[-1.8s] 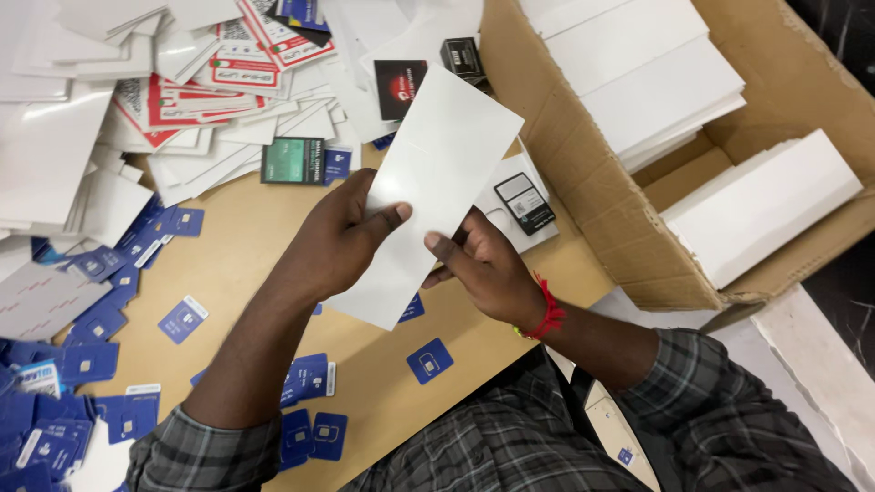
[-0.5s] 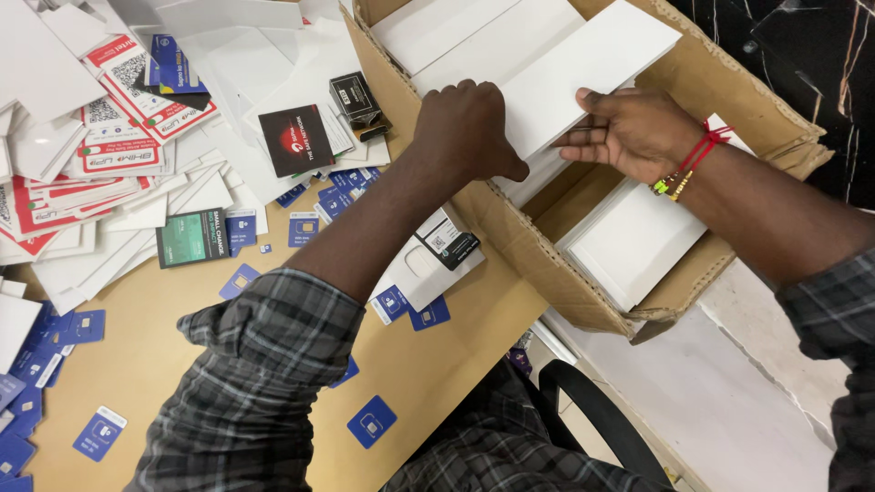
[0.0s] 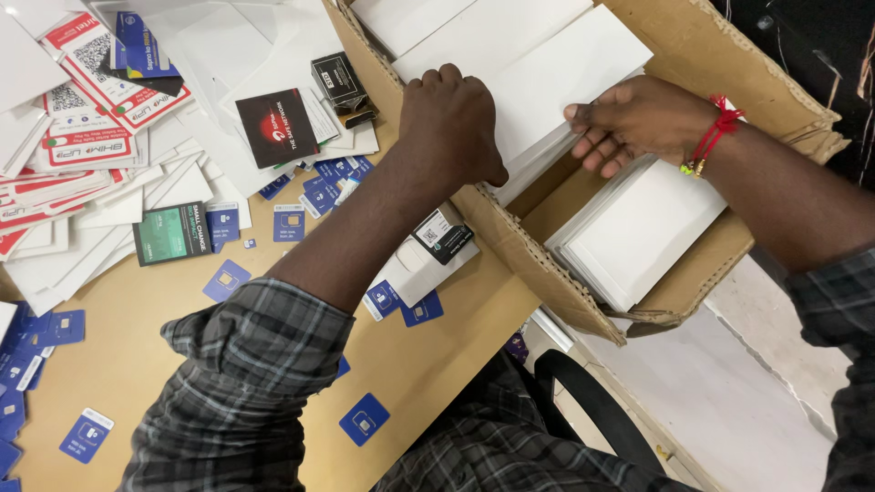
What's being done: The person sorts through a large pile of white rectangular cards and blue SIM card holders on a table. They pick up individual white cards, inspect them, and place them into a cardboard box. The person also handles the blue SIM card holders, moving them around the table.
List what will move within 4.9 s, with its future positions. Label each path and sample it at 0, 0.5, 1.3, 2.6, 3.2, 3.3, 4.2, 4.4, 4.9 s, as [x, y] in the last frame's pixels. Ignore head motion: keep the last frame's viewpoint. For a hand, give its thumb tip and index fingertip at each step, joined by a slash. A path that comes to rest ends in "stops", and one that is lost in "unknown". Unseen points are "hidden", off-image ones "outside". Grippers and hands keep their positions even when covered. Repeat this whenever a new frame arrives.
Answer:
stack of white cards: [561, 90] [559, 89] [555, 86] hidden hidden hidden hidden hidden [506, 120]
left hand: [487, 182]/[459, 130] [489, 187]/[464, 118] [489, 191]/[459, 120] [51, 361]/[18, 357] [47, 358]/[1, 355] [42, 360]/[1, 356] [29, 350]/[2, 348] [28, 348]/[4, 346] outside
right hand: [570, 112]/[580, 138] [557, 158]/[570, 152] [560, 135]/[529, 90] [201, 276]/[165, 248] [48, 315]/[36, 296] outside outside outside [75, 323]/[2, 319]

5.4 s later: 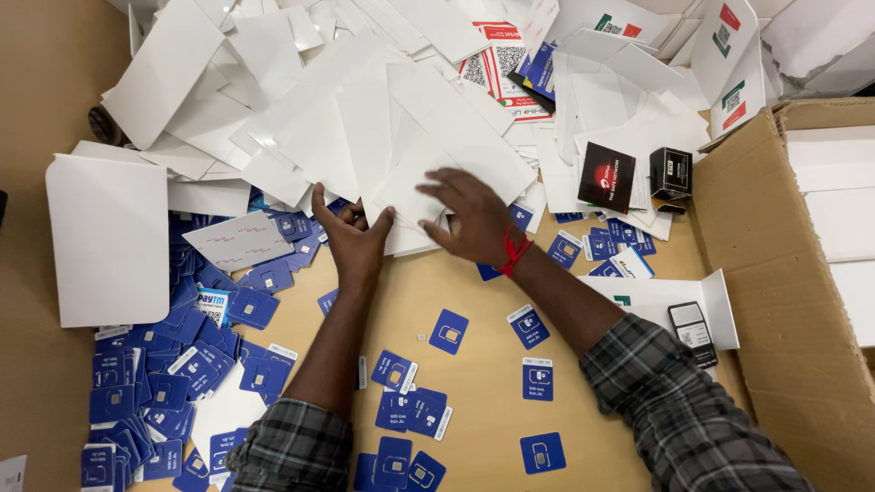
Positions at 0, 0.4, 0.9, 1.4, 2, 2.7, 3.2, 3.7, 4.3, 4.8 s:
stack of white cards: [444, 150] [436, 171] [431, 211] [449, 265] [449, 267] [467, 279] [461, 278] [474, 257] [480, 271] [481, 275]
loose long white cards: [325, 116] [325, 116] [325, 116] [350, 165] [366, 168] [377, 195] stops
left hand: [389, 212]/[318, 186] [396, 203]/[318, 187] [416, 235]/[359, 187] [360, 182]/[318, 150] [379, 235]/[342, 204] [439, 275]/[416, 271] [451, 285]/[418, 262] [463, 278]/[440, 253] [440, 267]/[427, 248] [449, 272]/[429, 252]
right hand: [423, 225]/[419, 187] [453, 162]/[467, 124] [423, 209]/[436, 160] [436, 275]/[455, 220] [434, 274]/[453, 221] [474, 295]/[513, 251] [471, 282]/[514, 240] [488, 259]/[507, 224] [492, 255]/[503, 237] [485, 265]/[497, 239]

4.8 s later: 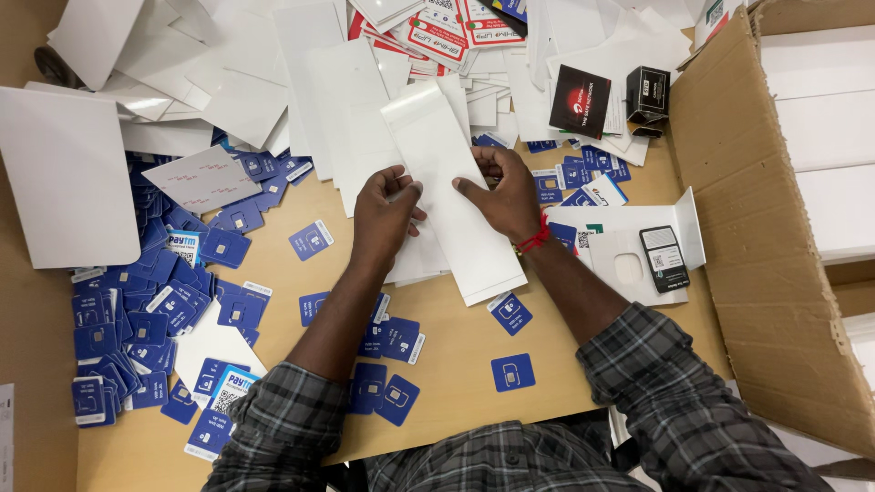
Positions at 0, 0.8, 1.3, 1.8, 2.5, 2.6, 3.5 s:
stack of white cards: [451, 191] [423, 241] [432, 243] [432, 237] [409, 241] [406, 246] [398, 254]
small bunch of white cards: [399, 205] [399, 205] [399, 205] [399, 205] [399, 205] [399, 205] [350, 167]
left hand: [418, 187]/[400, 171] [340, 207]/[353, 212] [324, 218]/[351, 230] [332, 219]/[355, 227] [311, 207]/[333, 230] [301, 211]/[323, 233] [292, 221]/[314, 240]
right hand: [455, 182]/[468, 155] [434, 250]/[425, 230] [537, 204]/[505, 216] [507, 200]/[500, 204] [479, 208]/[468, 208] [465, 216]/[453, 214] [388, 196]/[431, 132]

